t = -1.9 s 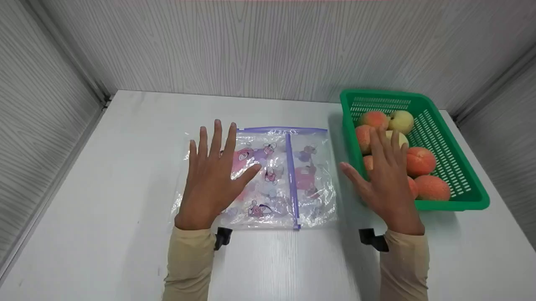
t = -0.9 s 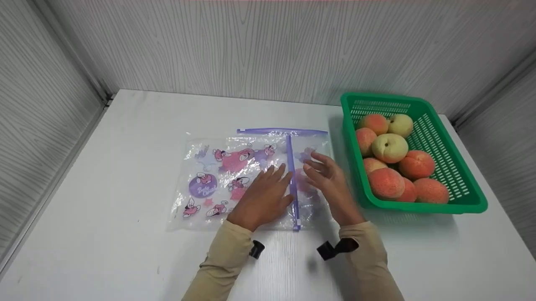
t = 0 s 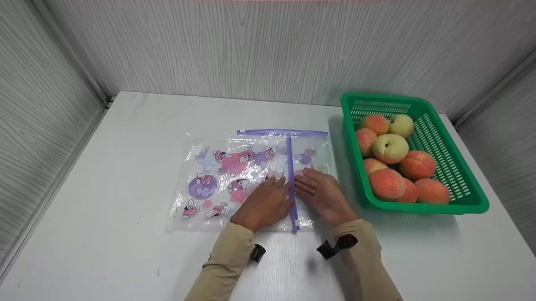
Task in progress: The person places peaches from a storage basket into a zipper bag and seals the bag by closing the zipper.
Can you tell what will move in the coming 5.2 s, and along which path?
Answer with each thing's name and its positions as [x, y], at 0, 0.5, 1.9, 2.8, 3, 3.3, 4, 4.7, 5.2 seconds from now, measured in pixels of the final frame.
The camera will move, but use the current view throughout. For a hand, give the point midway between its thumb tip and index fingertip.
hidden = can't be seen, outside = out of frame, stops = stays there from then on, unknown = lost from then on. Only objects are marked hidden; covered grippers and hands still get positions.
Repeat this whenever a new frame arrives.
clear cartoon-print zipper bag with purple zipper: [236, 183] [238, 181] [246, 180] [240, 182] [239, 182] [258, 189] [266, 190] [274, 185] [278, 180]
left hand: [288, 187] [291, 179] [291, 162] [287, 168] [287, 168] [271, 164] [238, 159] [260, 166] [267, 161]
right hand: [300, 167] [299, 163] [295, 161] [290, 168] [291, 169] [301, 169] [325, 168] stops

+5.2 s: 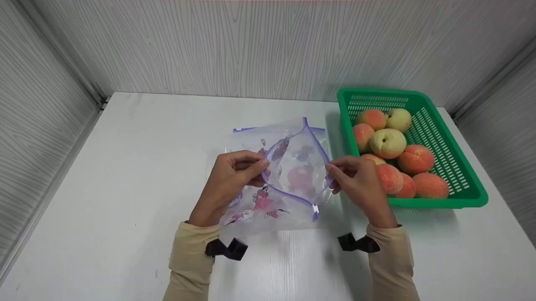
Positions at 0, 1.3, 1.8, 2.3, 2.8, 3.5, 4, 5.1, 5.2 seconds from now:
clear cartoon-print zipper bag with purple zipper: [273, 179] [274, 180] [273, 178] [271, 179] [270, 179] [268, 182] [267, 183] [259, 192] [259, 192]
red-orange peach: [388, 178] [388, 178] [388, 178] [384, 178] [392, 167] [341, 145] [313, 156] [251, 200] [251, 199]
right hand: [323, 164] [323, 165] [387, 154] [377, 170] [388, 157] [342, 140] [314, 153] [307, 172] [306, 180]

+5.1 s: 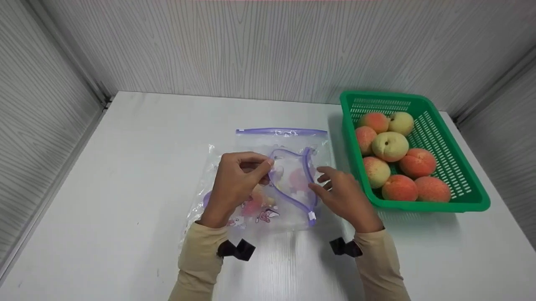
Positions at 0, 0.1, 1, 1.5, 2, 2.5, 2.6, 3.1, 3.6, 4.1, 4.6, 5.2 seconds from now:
clear cartoon-print zipper bag with purple zipper: [261, 192] [261, 192] [264, 184] [268, 182] [268, 181] [269, 182] [269, 182] [270, 183] [272, 183] [272, 185] [272, 184] [271, 190]
red-orange peach: [254, 200] [254, 200] [247, 191] [249, 190] [249, 189] [249, 191] stops
pale yellow peach with red blush: [389, 146] [389, 146] [389, 146] [389, 146] [389, 146] [390, 145] [391, 146] [394, 146] [390, 131] [354, 135] [327, 153] [281, 195]
left hand: [270, 159] [269, 159] [241, 145] [245, 148] [246, 148] [249, 149] [250, 149] [251, 149] [254, 151] stops
right hand: [310, 173] [308, 181] [322, 161] [353, 148] [391, 132] [384, 141] [386, 141] [391, 142] [389, 131] [361, 137] [335, 151] [332, 154]

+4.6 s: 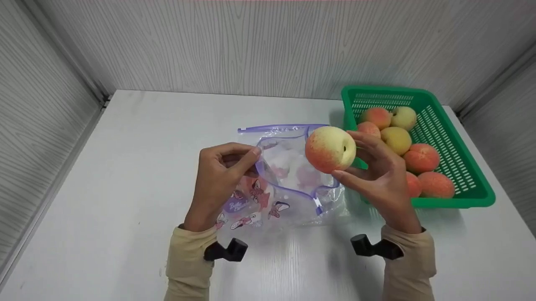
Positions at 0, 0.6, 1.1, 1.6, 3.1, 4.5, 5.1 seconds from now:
pale yellow peach with red blush: [330, 150] [283, 194] [256, 198] [260, 198] stops
red and yellow peach: [410, 185] [410, 185] [410, 185] [410, 185] [400, 184] [400, 134] [332, 150]
right hand: [338, 148] [335, 151] [321, 174] [329, 163] [392, 176] [412, 129] [351, 140]

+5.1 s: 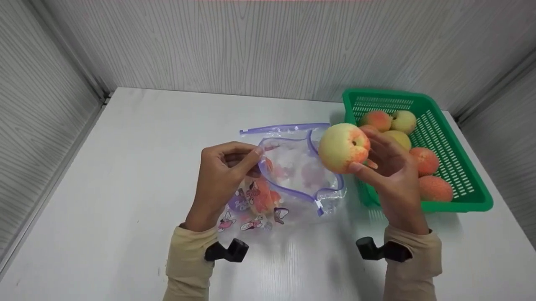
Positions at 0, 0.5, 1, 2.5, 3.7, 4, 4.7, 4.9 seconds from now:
red and yellow peach: [344, 148] [293, 194] [289, 200] [289, 200] [290, 201] stops
coral peach with pale yellow side: [435, 190] [435, 190] [435, 190] [422, 188] [435, 152] [397, 138] [310, 170] [308, 170]
right hand: [352, 142] [335, 152] [368, 142] [422, 185] [437, 146] [404, 137] [319, 164] [315, 167]

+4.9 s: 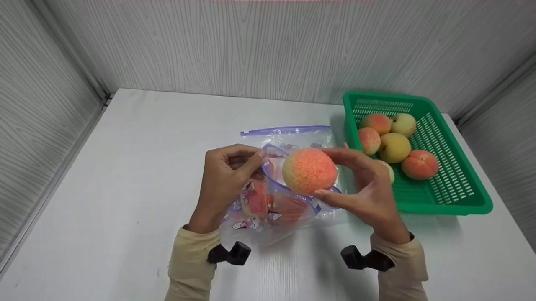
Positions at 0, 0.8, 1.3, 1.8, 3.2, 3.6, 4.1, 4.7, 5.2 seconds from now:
clear cartoon-print zipper bag with purple zipper: [276, 195] [275, 197] [276, 196] [272, 193] [268, 188] stops
pale yellow peach with red blush: [257, 199] [256, 199] [254, 200] [252, 197] [242, 202] stops
red and yellow peach: [289, 207] [288, 207] [288, 210] [286, 203] [278, 204] stops
coral peach with pale yellow side: [309, 171] [308, 172] [277, 178] [275, 170] [240, 176] stops
deep red peach with yellow side: [420, 165] [420, 165] [420, 165] [420, 165] [420, 165] [421, 165] [423, 172] [425, 185] [429, 141]
left hand: [262, 151] [264, 151] [263, 151] [255, 147] [240, 137] [242, 138] stops
right hand: [315, 168] [310, 169] [338, 155] [328, 187] [414, 129] [420, 145] [421, 159] [415, 173] [422, 134]

